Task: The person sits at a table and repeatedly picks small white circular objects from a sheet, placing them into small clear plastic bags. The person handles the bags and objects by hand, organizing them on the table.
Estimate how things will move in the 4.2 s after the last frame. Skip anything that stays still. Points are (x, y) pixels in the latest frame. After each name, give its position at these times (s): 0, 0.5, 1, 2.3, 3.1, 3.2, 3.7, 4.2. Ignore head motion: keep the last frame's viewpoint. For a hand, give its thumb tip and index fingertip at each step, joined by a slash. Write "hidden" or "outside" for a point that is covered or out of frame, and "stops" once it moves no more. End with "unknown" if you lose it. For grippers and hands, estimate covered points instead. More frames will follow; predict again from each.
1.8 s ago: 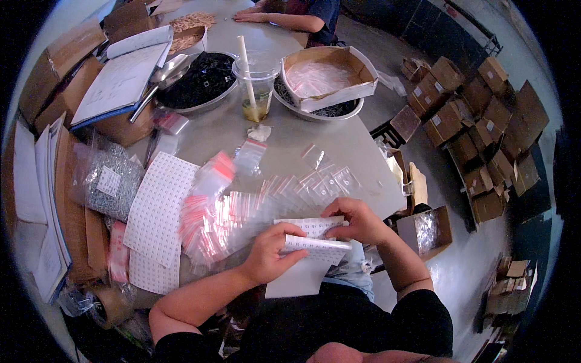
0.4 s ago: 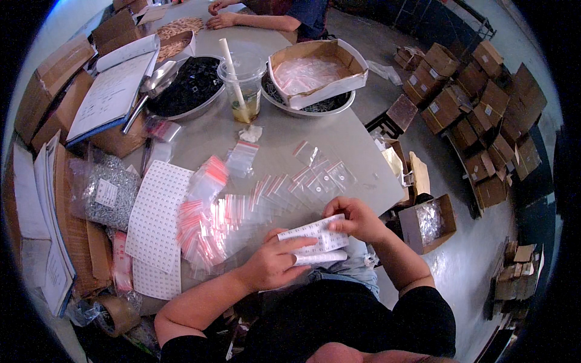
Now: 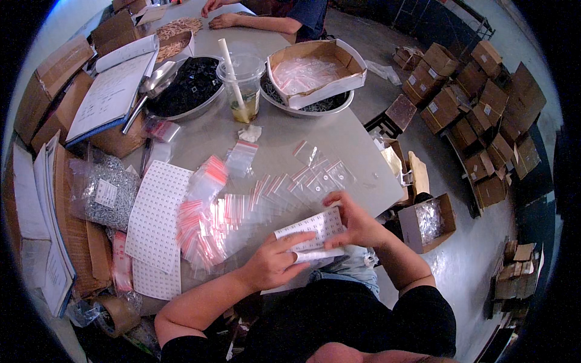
small clear zip bag: (340, 174) (340, 174) (340, 174) (338, 165) (332, 168) (332, 168) (332, 171) (319, 55)
small clear zip bag: (325, 179) (325, 179) (325, 179) (325, 179) (325, 179) (325, 179) (322, 174) (319, 58)
left hand: (305, 267)/(293, 264) (303, 266)/(296, 262) (305, 269)/(299, 265) (303, 254)/(296, 250) (303, 253)/(298, 249) (303, 253)/(298, 248) (303, 253)/(300, 246) (299, 245)/(301, 236)
right hand: (326, 239)/(326, 213) (336, 221)/(337, 214) (326, 232)/(325, 225) (345, 165)/(344, 153) (330, 194)/(334, 185) (334, 189)/(339, 176) (330, 191)/(327, 170) (321, 69)/(324, 58)

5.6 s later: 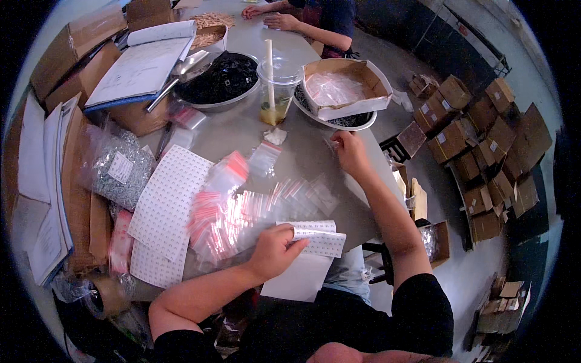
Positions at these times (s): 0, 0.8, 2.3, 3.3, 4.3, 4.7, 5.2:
small clear zip bag: (333, 143) (340, 161) (343, 159) (343, 159) (335, 178) (322, 181) (338, 87)
small clear zip bag: (322, 192) (322, 192) (331, 183) (334, 180) (323, 180) (320, 184) (336, 89)
left hand: (305, 243)/(303, 237) (307, 247)/(300, 243) (308, 261)/(300, 255) (309, 259)/(299, 256) (309, 259)/(301, 254) (310, 260)/(302, 254) (309, 255)/(307, 246)
right hand: (335, 145)/(337, 138) (336, 182)/(340, 174) (336, 204)/(335, 198) (348, 158)/(354, 155) (336, 185)/(335, 167) (332, 197)/(323, 179) (341, 95)/(340, 85)

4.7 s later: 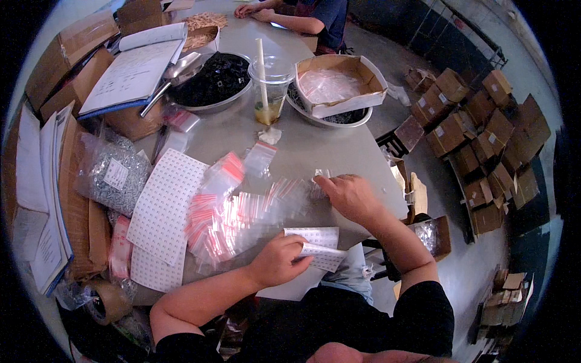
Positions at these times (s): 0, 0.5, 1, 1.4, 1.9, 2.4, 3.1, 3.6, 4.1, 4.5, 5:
folded white sticker sheet: (313, 252) (313, 249) (303, 255) (300, 257) (299, 257) (309, 253) (314, 249) stops
small clear zip bag: (321, 180) (335, 84) hidden hidden hidden hidden hidden hidden hidden hidden hidden
small clear zip bag: (320, 182) (334, 86) hidden hidden hidden hidden hidden hidden hidden hidden hidden
small clear zip bag: hidden hidden (309, 196) (309, 196) (309, 196) (301, 189) (307, 177) (309, 178) (309, 178) (308, 173) (299, 180)
left hand: (310, 260)/(302, 254) (309, 255)/(307, 246) (308, 245)/(302, 239) (302, 244)/(295, 242) (304, 246)/(292, 246) (312, 249)/(302, 248) (313, 254)/(301, 251) (313, 257)/(307, 253) (313, 264)/(309, 259) (313, 258)/(304, 255) (314, 258)/(305, 255)
right hand: (331, 196)/(322, 177) (338, 91)/(337, 82) (309, 240)/(306, 229) (312, 239)/(310, 231) (311, 240)/(310, 235) (308, 191)/(303, 179) (313, 184)/(313, 177) (302, 201)/(303, 194) (306, 236)/(304, 229) (313, 180)/(312, 172) (306, 183)/(303, 173)

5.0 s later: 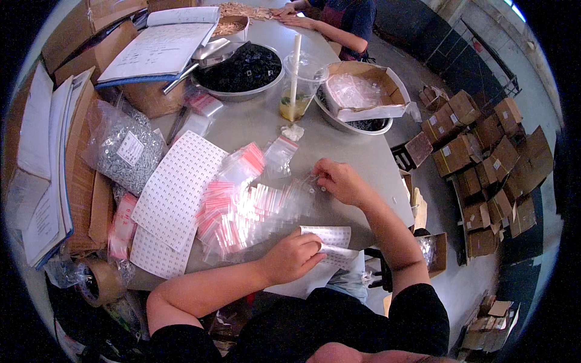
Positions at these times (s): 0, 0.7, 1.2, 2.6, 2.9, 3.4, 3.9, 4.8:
folded white sticker sheet: (327, 251) (326, 251) (327, 251) (327, 251) (326, 250) (311, 253) (311, 253) (330, 255)
small clear zip bag: (317, 180) (318, 176) (322, 177) (346, 161) (361, 89) hidden hidden hidden
small clear zip bag: (311, 184) (314, 180) (319, 180) (344, 163) (359, 90) hidden hidden hidden
left hand: (322, 258)/(314, 255) (322, 259)/(314, 254) (323, 259)/(313, 255) (323, 258)/(315, 253) (322, 255)/(313, 250) (315, 249)/(312, 243) (314, 250)/(314, 244) (325, 266)/(321, 260)
right hand: (320, 183)/(319, 173) (316, 182)/(325, 172) (326, 203)/(330, 176) (348, 165)/(353, 159) (362, 89)/(368, 85) (318, 245)/(321, 233) (318, 247)/(322, 239) (314, 238)/(318, 229)

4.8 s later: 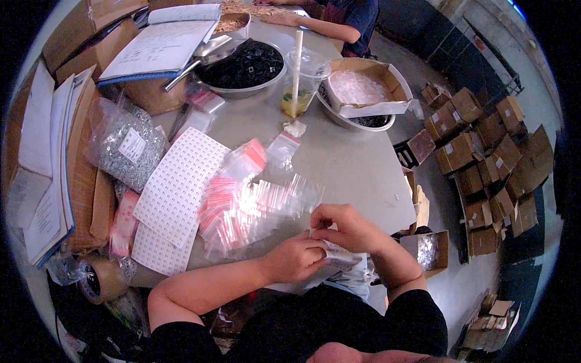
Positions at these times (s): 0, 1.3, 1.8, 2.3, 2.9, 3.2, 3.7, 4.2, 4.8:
folded white sticker sheet: (332, 251) (330, 250) (323, 238) (321, 244) (319, 243) (318, 244) (325, 251) stops
small clear zip bag: (313, 193) (339, 117) hidden hidden hidden hidden hidden hidden hidden
small clear zip bag: hidden hidden hidden hidden hidden hidden (291, 197) (280, 188) (330, 180)
left hand: (327, 263)/(323, 257) (324, 262)/(318, 257) (319, 239)/(315, 232) (314, 241)/(315, 236) (314, 243)/(312, 238) (315, 244)/(313, 237) (324, 261)/(316, 255) stops
right hand: (316, 234)/(320, 225) (341, 124)/(349, 123) (343, 173)/(344, 157) (337, 248)/(342, 232) (347, 239)/(350, 234) (348, 249)/(351, 245) (299, 199)/(294, 187) (289, 198)/(287, 186) (288, 184)/(290, 178)

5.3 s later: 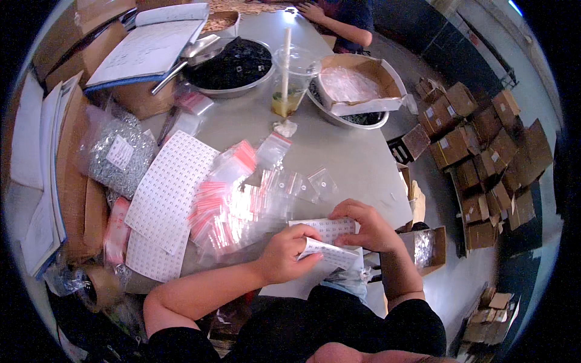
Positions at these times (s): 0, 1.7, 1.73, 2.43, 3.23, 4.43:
small clear zip bag: (322, 184) (322, 184) (322, 184) (319, 172) (324, 171) (306, 167)
small clear zip bag: (303, 187) (303, 187) (303, 187) (303, 187) (303, 187) (304, 169)
right hand: (338, 238)/(333, 218) (343, 226)/(343, 223) (342, 218)/(341, 215) (312, 192)/(312, 181) (320, 188)/(326, 161) (318, 177)/(319, 165)

